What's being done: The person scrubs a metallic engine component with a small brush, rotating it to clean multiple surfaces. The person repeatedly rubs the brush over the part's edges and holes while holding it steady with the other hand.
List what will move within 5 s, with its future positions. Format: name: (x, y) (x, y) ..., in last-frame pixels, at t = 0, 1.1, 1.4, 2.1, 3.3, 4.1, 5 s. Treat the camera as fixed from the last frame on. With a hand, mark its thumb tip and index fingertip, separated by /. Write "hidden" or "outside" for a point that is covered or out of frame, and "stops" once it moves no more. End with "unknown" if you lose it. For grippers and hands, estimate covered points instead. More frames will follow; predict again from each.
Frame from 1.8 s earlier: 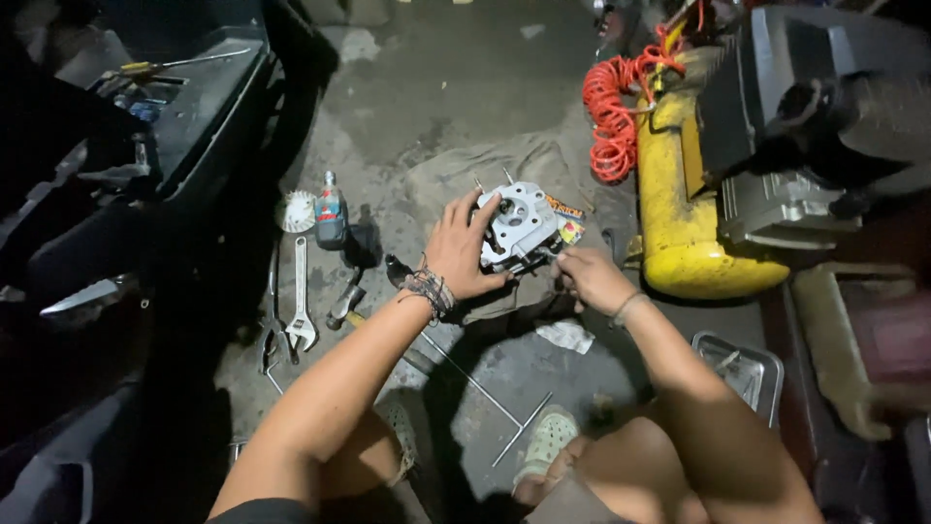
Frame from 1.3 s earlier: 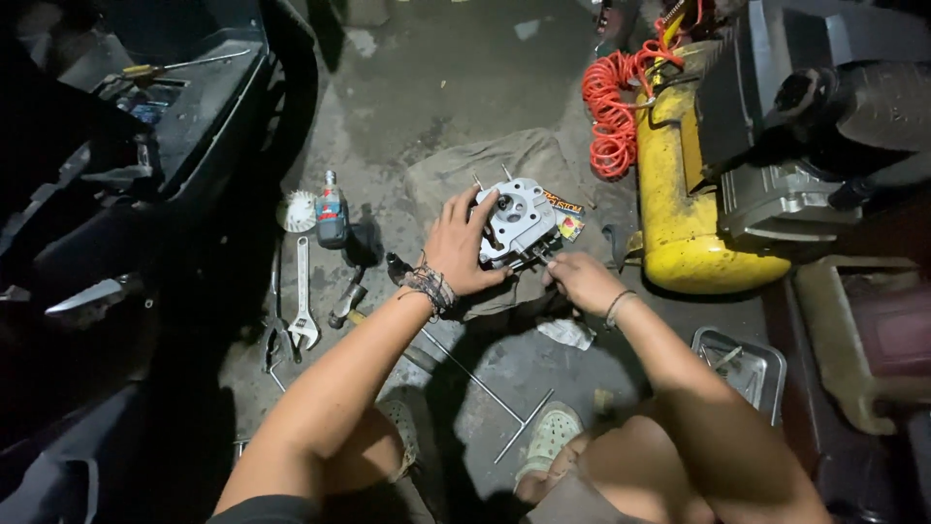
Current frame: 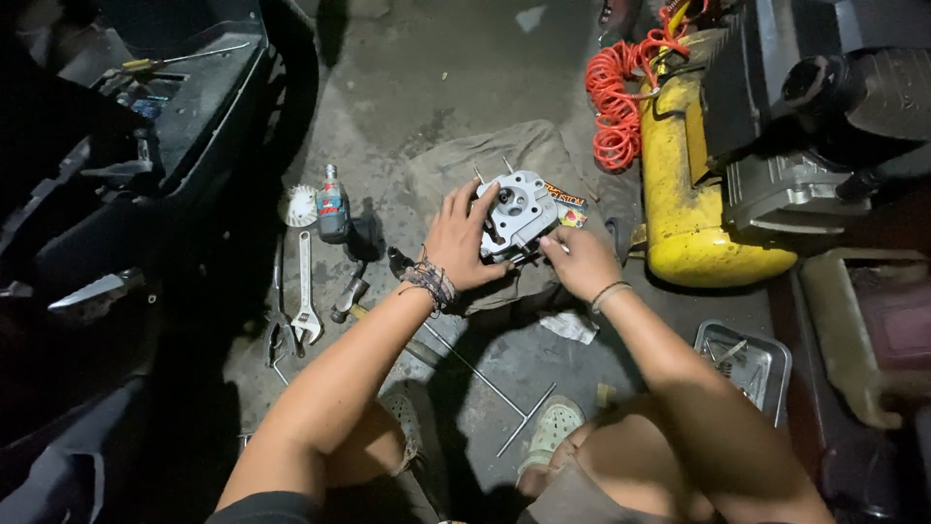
right hand: (547, 239)/(548, 255) (543, 246)/(535, 271) (544, 242)/(536, 268) (541, 246)/(543, 282) (539, 257)/(553, 271) (542, 250)/(547, 276) (546, 248)/(548, 270)

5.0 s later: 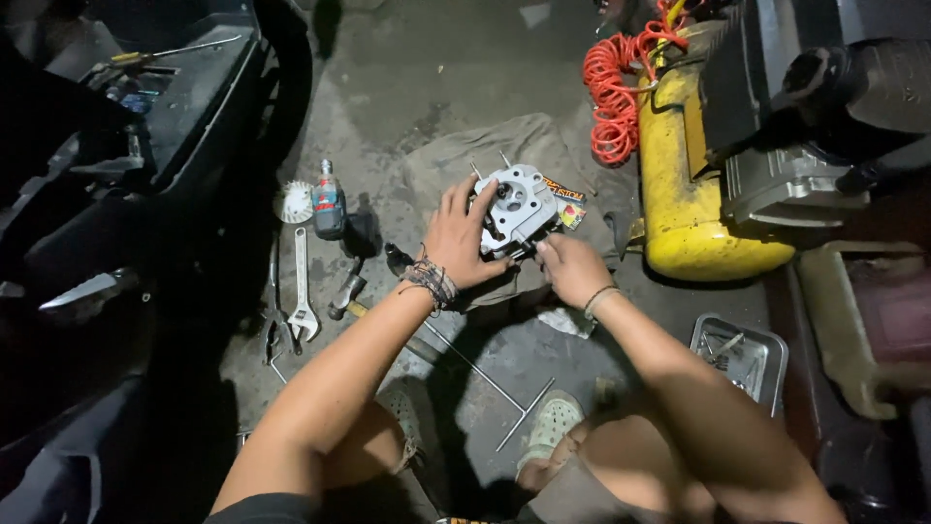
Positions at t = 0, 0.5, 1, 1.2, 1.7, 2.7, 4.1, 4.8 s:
small thin metal brush: (528, 245) (537, 244) (529, 245) (545, 243) (600, 215) (546, 217) (536, 214) (537, 213)
left hand: (509, 262)/(494, 177) (509, 263)/(497, 177) (509, 262)/(494, 175) (510, 262)/(495, 177) (509, 264)/(495, 175) (503, 277)/(516, 192) (506, 271)/(511, 184) (503, 273)/(518, 190)
right hand: (545, 244)/(548, 265) (550, 247)/(547, 265) (543, 251)/(541, 263) (557, 248)/(555, 264) (590, 220)/(592, 213) (552, 225)/(561, 225) (544, 218)/(550, 215) (545, 223)/(551, 215)

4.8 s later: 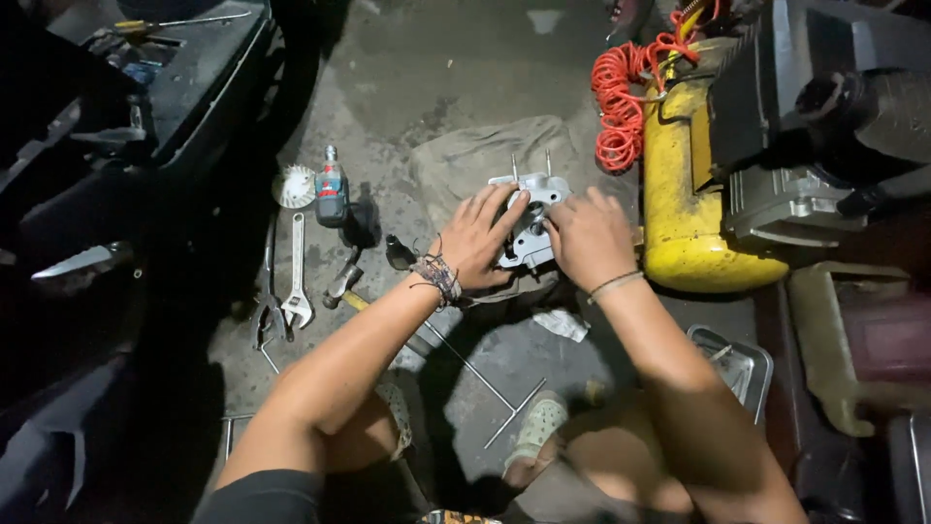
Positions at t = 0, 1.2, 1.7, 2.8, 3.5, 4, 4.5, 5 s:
silver engine cylinder head: (531, 220) (535, 220) (532, 220) (525, 211) (515, 206) (499, 210) (500, 207) (514, 206)
small thin metal brush: (543, 215) (583, 201) (552, 211) (548, 212) (515, 227) stops
left hand: (504, 272)/(526, 192) (507, 273)/(523, 189) (511, 273)/(520, 185) (528, 274)/(497, 166) (515, 267)/(485, 171) stops
right hand: (550, 225)/(556, 218) (588, 203)/(596, 201) (560, 215)/(565, 210) (555, 222)/(549, 211) (529, 229)/(527, 225) (504, 211)/(506, 207) (507, 216)/(507, 209) (519, 229)/(524, 225)

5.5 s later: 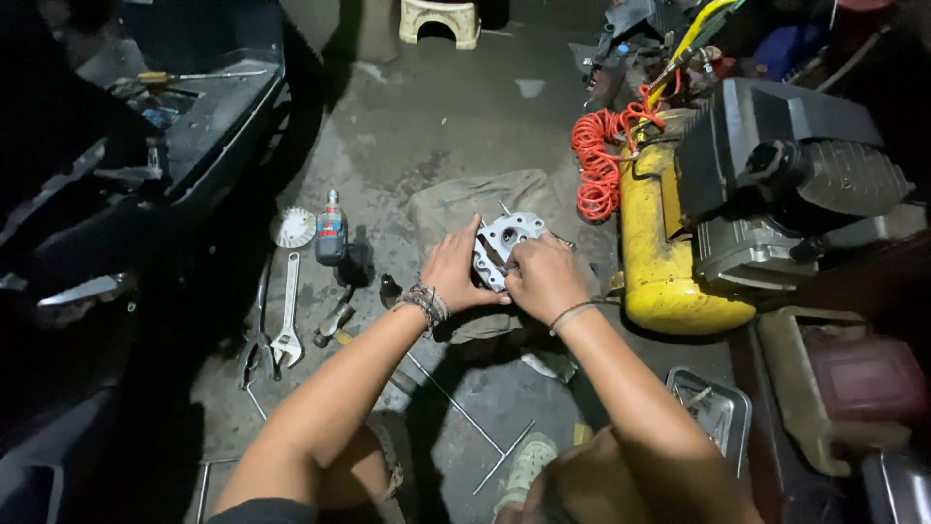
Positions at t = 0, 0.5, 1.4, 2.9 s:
right hand: (514, 272)/(518, 270) (514, 271)/(518, 267) (505, 271)/(512, 263) (498, 263)/(504, 256)

